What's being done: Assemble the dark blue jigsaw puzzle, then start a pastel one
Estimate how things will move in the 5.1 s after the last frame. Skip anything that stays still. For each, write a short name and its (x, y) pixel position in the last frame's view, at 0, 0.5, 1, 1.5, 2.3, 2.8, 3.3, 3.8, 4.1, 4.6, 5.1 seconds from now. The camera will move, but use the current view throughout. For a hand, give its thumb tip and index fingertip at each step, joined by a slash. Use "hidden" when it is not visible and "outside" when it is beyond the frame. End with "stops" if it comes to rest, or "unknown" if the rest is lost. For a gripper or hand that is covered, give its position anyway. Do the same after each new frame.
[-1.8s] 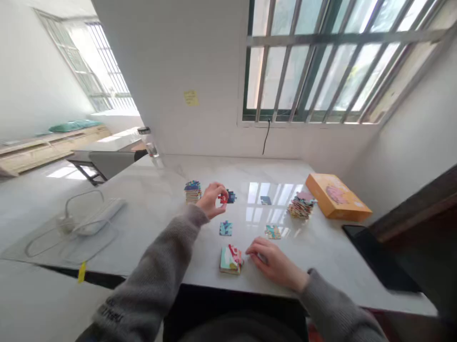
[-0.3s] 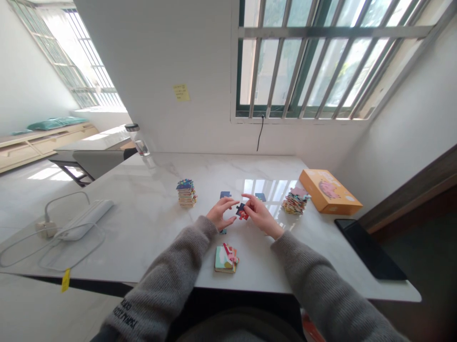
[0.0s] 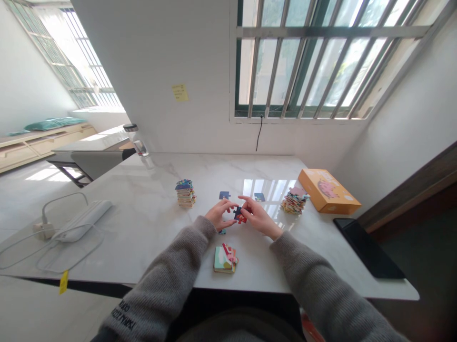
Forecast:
red and navy puzzle piece: (239, 213) (237, 209) (239, 212) (239, 213) (238, 216) (238, 217) (231, 213) (232, 206) (223, 210) (229, 208) (244, 218)
left hand: (236, 221)/(239, 207) (237, 220)/(232, 207) (236, 218)/(236, 208) (237, 221)/(239, 204) (224, 220)/(225, 209) (214, 234)/(215, 221) (215, 234)/(216, 221) (215, 233)/(216, 221) (215, 233)/(215, 218) (215, 219)/(219, 204) (214, 216)/(219, 208)
right hand: (241, 209)/(237, 198) (240, 209)/(239, 198) (240, 210)/(239, 196) (241, 208)/(240, 195) (239, 223)/(235, 216) (243, 223)/(238, 213) (237, 219)/(228, 208) (232, 207)/(230, 201) (223, 210)/(220, 204) (232, 207)/(226, 198) (245, 215)/(240, 205)

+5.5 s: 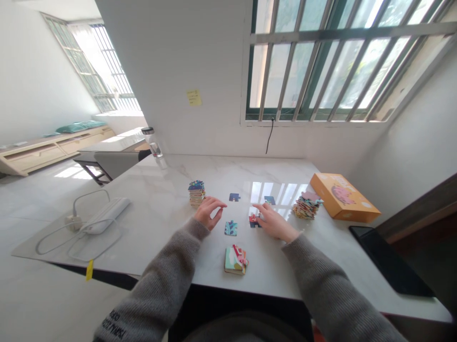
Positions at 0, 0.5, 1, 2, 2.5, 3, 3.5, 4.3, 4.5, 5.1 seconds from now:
dark blue edge puzzle piece: (196, 185) (196, 185) (197, 183) (243, 216) (242, 217) (243, 215) (245, 212) (238, 217) (238, 219) (249, 207)
left hand: (222, 209)/(226, 208) (190, 185)/(195, 180) (193, 187)/(198, 183) (238, 222)/(241, 217) (238, 223)/(239, 215) (237, 223)/(242, 214) (236, 218)/(239, 207) (239, 209)/(233, 205) (240, 210)/(234, 206) (233, 212)/(234, 209)
right hand: (258, 217)/(252, 206) (259, 210)/(251, 204) (258, 211)/(250, 204) (254, 215)/(248, 205) (244, 223)/(240, 212) (245, 221)/(243, 205) (248, 210)/(248, 206) (244, 223)/(238, 212) (243, 224)/(238, 216) (252, 211)/(247, 204)

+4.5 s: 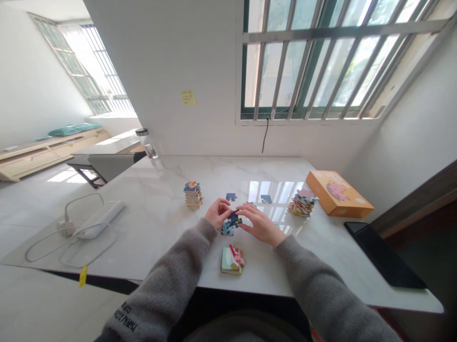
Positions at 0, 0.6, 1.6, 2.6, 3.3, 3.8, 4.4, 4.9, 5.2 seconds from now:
dark blue edge puzzle piece: (233, 219) (245, 206) (246, 201) (238, 195) stops
left hand: (236, 210)/(229, 206) (229, 212)/(231, 209) (232, 205)/(235, 199) (233, 208)/(236, 199) (233, 208)/(237, 200) (233, 208)/(236, 201) (232, 212)/(234, 203) (232, 206)/(237, 201) (234, 207)/(241, 205)
right hand: (239, 224)/(233, 216) (248, 211)/(244, 204) (250, 206)/(246, 198) (247, 199)/(239, 198) (243, 201)/(236, 198) (250, 210)/(245, 201) (262, 210)/(262, 201) stops

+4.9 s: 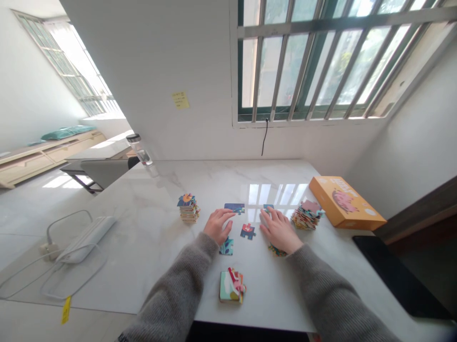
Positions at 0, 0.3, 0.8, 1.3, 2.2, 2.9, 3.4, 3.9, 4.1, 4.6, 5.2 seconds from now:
orange and navy puzzle piece: (186, 199) (186, 199) (186, 199) (185, 198) (250, 228) (251, 228) (247, 230) (244, 224) (244, 226) (254, 221) (250, 209)
left hand: (230, 222)/(236, 216) (232, 224)/(239, 222) (203, 216)/(210, 212) (182, 206)/(184, 203) (251, 238)/(250, 233) (246, 230)/(250, 223) (250, 238)/(248, 221) (241, 229)/(243, 218) (242, 230)/(243, 219) (231, 225)/(230, 211) (233, 223)/(234, 212)
right hand: (263, 225)/(262, 211) (262, 225)/(260, 213) (261, 227)/(258, 214) (261, 228)/(258, 215) (252, 223)/(247, 217) (252, 223)/(255, 218) (251, 222)/(249, 218) (250, 229)/(246, 214) (249, 231)/(244, 218) (258, 223)/(253, 214) (254, 212)/(248, 208)

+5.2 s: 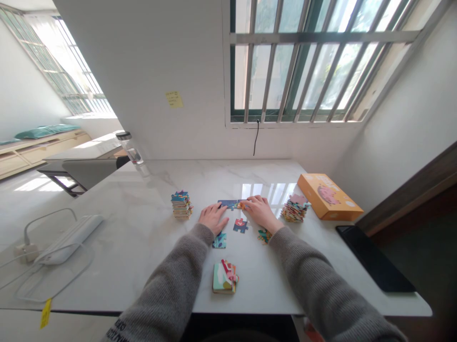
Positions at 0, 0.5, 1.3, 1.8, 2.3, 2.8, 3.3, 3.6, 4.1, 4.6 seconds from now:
teal and navy puzzle piece: (180, 195) (180, 195) (180, 195) (180, 195) (179, 196) (185, 194) (236, 215) (239, 217) (237, 213) (236, 214)
left hand: (226, 218)/(227, 208) (226, 219)/(228, 207) (224, 217)/(228, 212) (185, 196)/(183, 190) (182, 200)/(180, 195) (189, 200)/(187, 192) (237, 222)/(236, 215) (240, 225)/(241, 222) (236, 222)/(236, 213) (232, 220)/(235, 213)
right hand: (246, 207)/(241, 203) (240, 212)/(237, 205) (238, 223)/(234, 213) (239, 223)/(233, 213) (239, 223)/(235, 212) (238, 224)/(234, 212) (248, 206)/(245, 200) (241, 212)/(238, 204) (240, 212)/(239, 208) (254, 211)/(252, 205)

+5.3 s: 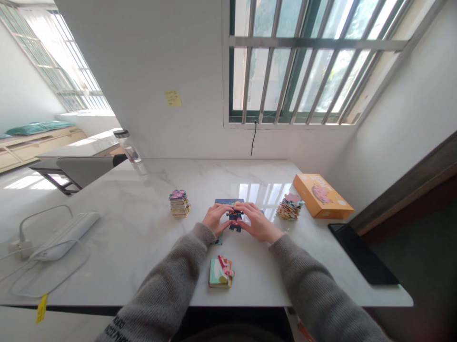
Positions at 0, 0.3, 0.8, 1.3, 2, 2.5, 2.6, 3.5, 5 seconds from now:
teal and navy puzzle piece: (235, 215) (236, 215) (249, 204) (242, 205) (247, 204) (235, 237) stops
left hand: (232, 221)/(234, 212) (232, 220)/(234, 211) (219, 216)/(219, 206) (217, 216)/(214, 206) (217, 215)/(215, 205) (221, 219)/(230, 217) (222, 220)/(230, 218) (228, 225)/(234, 223) (182, 200)/(185, 194)
right hand: (239, 220)/(232, 208) (239, 218)/(233, 209) (253, 207)/(247, 203) (245, 206)/(238, 205) (250, 210)/(243, 201) (241, 242)/(232, 238) (241, 247)/(233, 243) (256, 208)/(251, 207) (247, 215)/(240, 209)

